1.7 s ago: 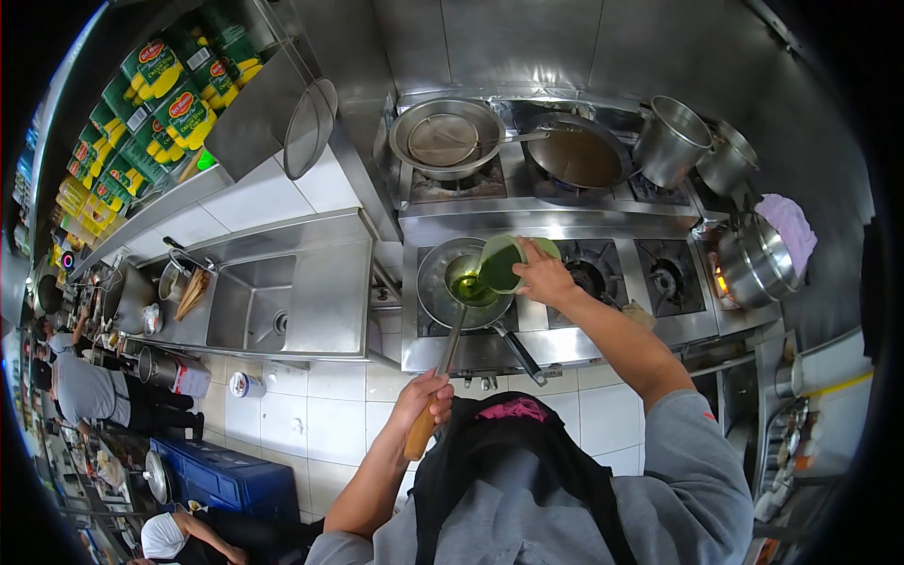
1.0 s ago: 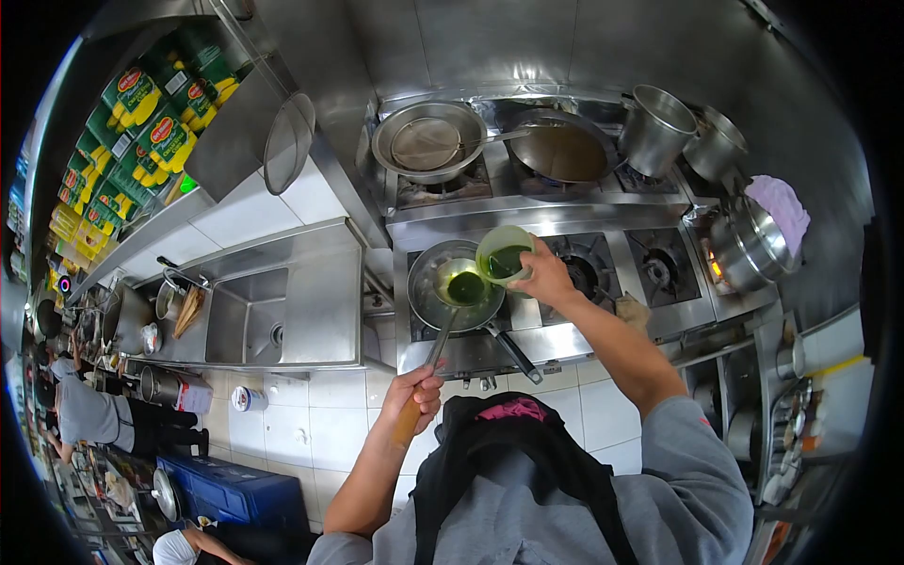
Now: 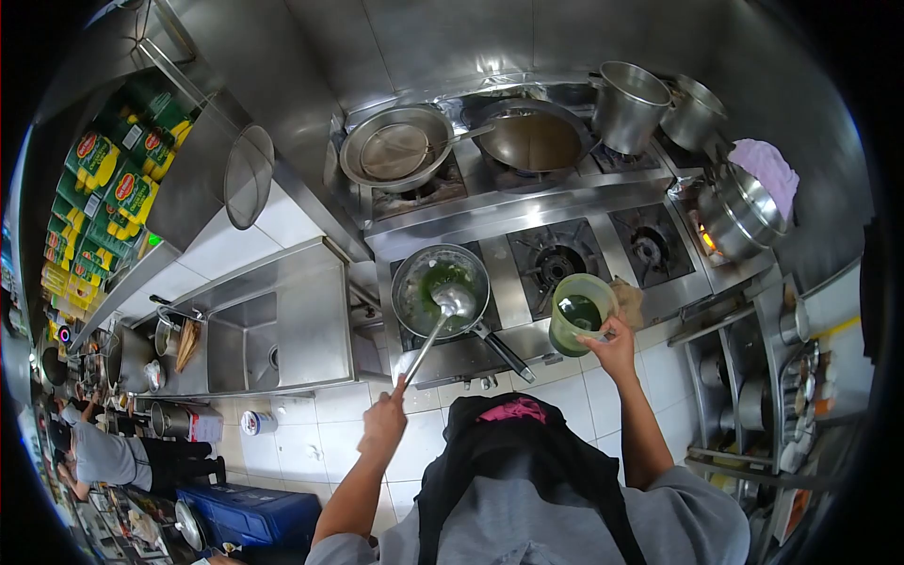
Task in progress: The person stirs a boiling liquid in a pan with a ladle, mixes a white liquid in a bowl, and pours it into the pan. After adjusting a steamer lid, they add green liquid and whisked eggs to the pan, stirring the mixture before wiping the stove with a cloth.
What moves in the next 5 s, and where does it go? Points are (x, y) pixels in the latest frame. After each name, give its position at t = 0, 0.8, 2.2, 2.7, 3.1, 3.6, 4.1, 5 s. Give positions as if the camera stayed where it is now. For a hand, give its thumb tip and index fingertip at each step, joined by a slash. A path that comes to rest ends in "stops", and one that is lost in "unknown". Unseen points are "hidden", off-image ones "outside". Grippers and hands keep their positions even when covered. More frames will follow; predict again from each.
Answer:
steel ladle with wooden handle: (429, 340) (415, 332) (396, 343) (414, 352) (406, 331) (417, 350) stops
translucent green plastic tub: (581, 314) (585, 322) (586, 330) (582, 328) (582, 330) (586, 332) (581, 333) (574, 331)
left hand: (400, 400)/(400, 371) (399, 380)/(395, 359) (400, 386)/(387, 361) (415, 384)/(411, 372) (404, 372)/(393, 349) (413, 390)/(408, 373) (400, 381)/(399, 368) (393, 387)/(397, 380)
right hand: (580, 336)/(603, 332) (585, 346)/(607, 342) (586, 355)/(608, 351) (583, 353)/(605, 349) (582, 356)/(604, 352) (586, 359)/(608, 354) (582, 359)/(604, 354) (575, 358)/(598, 353)

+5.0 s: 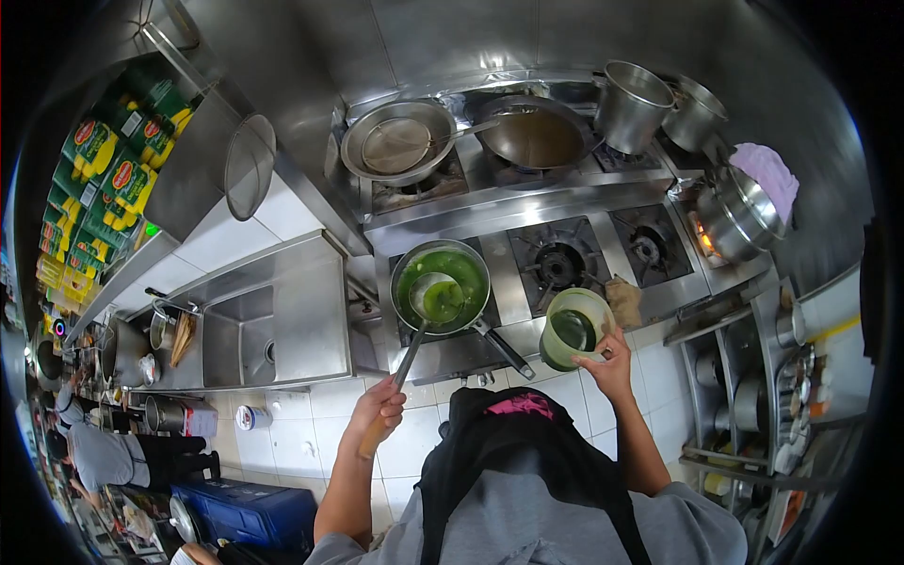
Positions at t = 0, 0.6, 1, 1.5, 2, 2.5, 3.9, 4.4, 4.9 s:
steel ladle with wooden handle: (412, 349) (332, 359) (228, 378) (239, 381) (255, 388) (392, 343) (424, 334) (433, 332) (385, 351)
translucent green plastic tub: (575, 328) (543, 324) (533, 331) (522, 342) (515, 316) (472, 259) (490, 255) (554, 271) (605, 335)
left hand: (393, 382)/(397, 376) (305, 408)/(322, 392) (222, 404)/(225, 404) (254, 392)/(250, 387) (269, 411)/(267, 404) (383, 392)/(388, 375) (428, 368)/(427, 355) (407, 392)/(413, 357) (352, 397)/(357, 371)
right hand: (576, 355)/(599, 350) (551, 353)/(573, 347) (547, 357)/(566, 353) (537, 368)/(558, 365) (530, 345)/(548, 341) (493, 286)/(503, 269) (502, 280)/(509, 261) (555, 294)/(579, 288) (598, 361)/(616, 365)

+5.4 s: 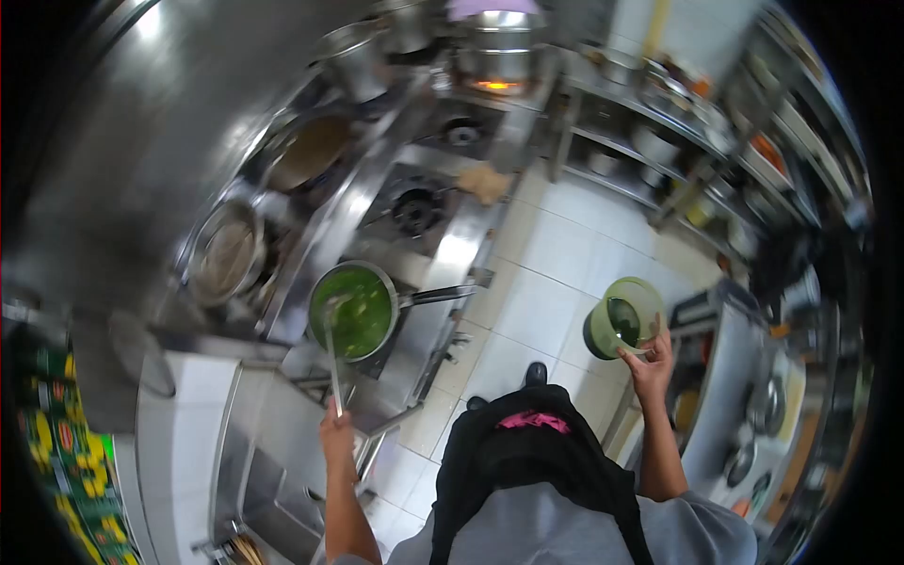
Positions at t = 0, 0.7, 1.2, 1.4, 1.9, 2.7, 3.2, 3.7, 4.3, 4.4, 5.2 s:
steel ladle with wooden handle: (333, 367) hidden hidden hidden hidden hidden hidden hidden (343, 347) (353, 353) (310, 367)
translucent green plastic tub: (623, 318) (753, 499) (748, 543) (747, 532) (749, 528) (753, 521) stops
steel bowl of eggs: hidden (694, 564) (694, 564) (694, 564) (694, 564) (694, 564) (694, 564) (676, 554) (703, 558) (710, 555) (705, 409)
left hand: (345, 416)/(331, 399) (536, 342)/(530, 329) (562, 350)/(557, 342) (564, 352)/(559, 345) (563, 354)/(558, 351) (567, 342)/(565, 343) (516, 334)/(516, 338) (452, 345)/(456, 350) (350, 367)/(349, 352) (359, 376)/(353, 364) (306, 417)/(302, 393)
right hand: (620, 345)/(639, 345) (728, 498)/(728, 514) (746, 538)/(740, 552) (750, 534)/(746, 545) (741, 519)/(744, 523) (679, 505)/(690, 500) outside outside outside (695, 564)/(695, 564) (713, 440)/(714, 429)

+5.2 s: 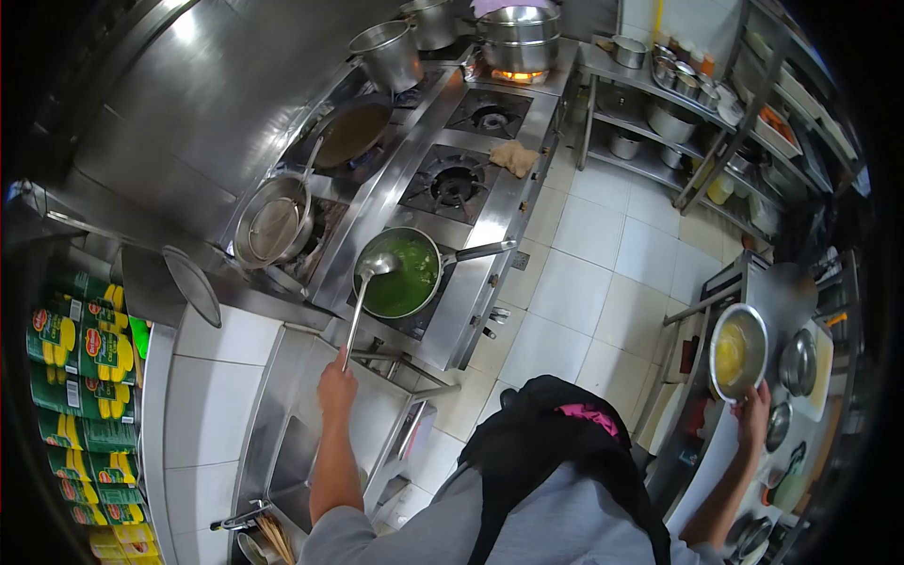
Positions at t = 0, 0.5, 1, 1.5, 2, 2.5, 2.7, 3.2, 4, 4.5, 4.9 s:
steel ladle with wooden handle: (355, 319) (407, 334) (411, 308) (402, 314) (393, 320) (395, 315) (394, 313) (396, 312) (388, 314) (379, 320) (374, 316)
steel bowl of eggs: (737, 353) (579, 221) (489, 159) (466, 159) (415, 180) (387, 225) (383, 231) (385, 230) (386, 223) (352, 200) (380, 202)
left hand: (348, 370)/(345, 345) (416, 356)/(415, 353) (424, 324)/(417, 320) (426, 332)/(412, 325) (419, 343)/(396, 336) (412, 345)/(406, 339) (408, 339)/(406, 331) (407, 338)/(406, 331) (399, 343)/(399, 338) (388, 342)/(385, 337) (384, 337)/(382, 334)
right hand: (749, 382)/(748, 372) (612, 227)/(602, 221) (525, 100)/(511, 111) (490, 34)/(485, 48) (435, 141)/(434, 147) (400, 207)/(405, 204) (395, 211)/(398, 203) (395, 211)/(397, 202) (401, 210)/(404, 213) (372, 188)/(376, 193) (400, 191)/(402, 196)

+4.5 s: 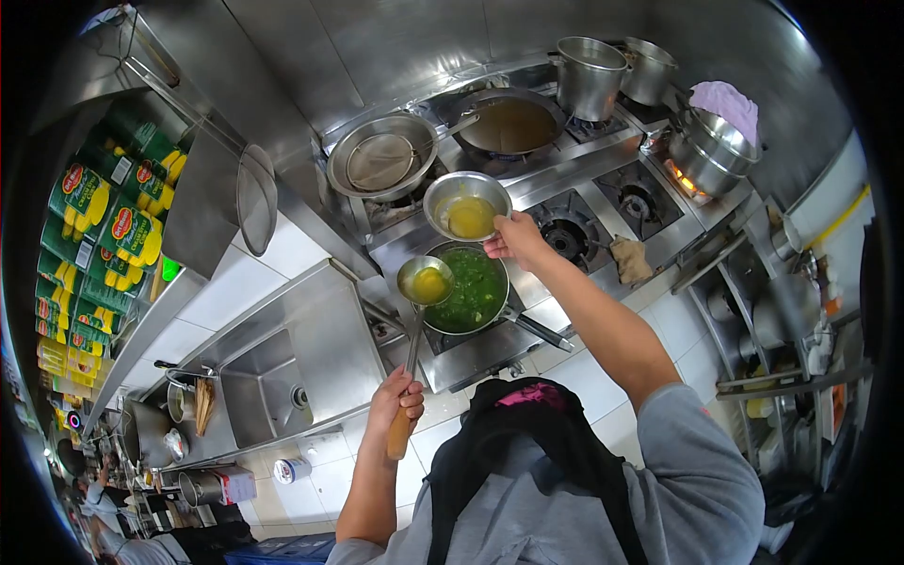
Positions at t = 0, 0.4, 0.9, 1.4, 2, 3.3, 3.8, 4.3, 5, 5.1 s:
steel ladle with wooden handle: (414, 345) (412, 336) (424, 314) (402, 349) (407, 310) hidden hidden hidden hidden hidden
steel bowl of eggs: (468, 208) (491, 227) (560, 257) (588, 271) (624, 292) hidden hidden outside stops
left hand: (407, 371)/(408, 362) (407, 362)/(408, 353) (419, 347)/(420, 332) (391, 383)/(397, 369) (400, 347)/(400, 333) unknown
right hand: (494, 216)/(494, 220) (517, 237)/(514, 239) (582, 275)/(579, 274) (610, 290)/(606, 287) (641, 319)/(636, 316) unknown

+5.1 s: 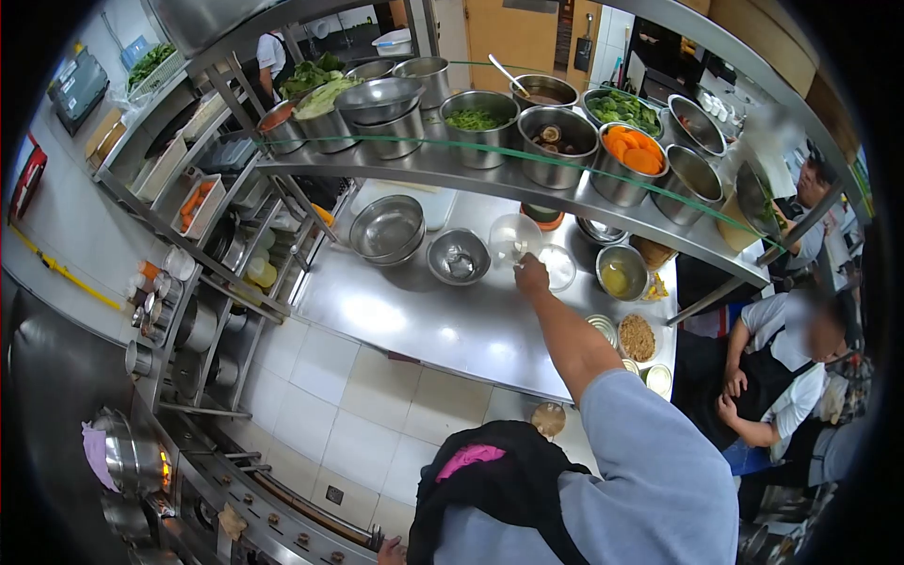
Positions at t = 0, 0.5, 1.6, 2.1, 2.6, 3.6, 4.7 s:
clear plastic container: (516, 240) (524, 320) hidden hidden hidden hidden hidden
brown cloth: (232, 520) (232, 520) (232, 520) (232, 520) (232, 520) (223, 535) outside
left hand: (398, 541)/(396, 538) (348, 536)/(354, 541) (332, 496)/(332, 493) (298, 499)/(301, 499) (322, 401)/(324, 398) (402, 469)/(403, 466) (356, 445)/(368, 441)
right hand: (513, 264)/(522, 251) (530, 334)/(541, 319) (172, 399)/(163, 400) (176, 464)/(176, 469) (193, 510)/(188, 504) (223, 539)/(219, 540) outside

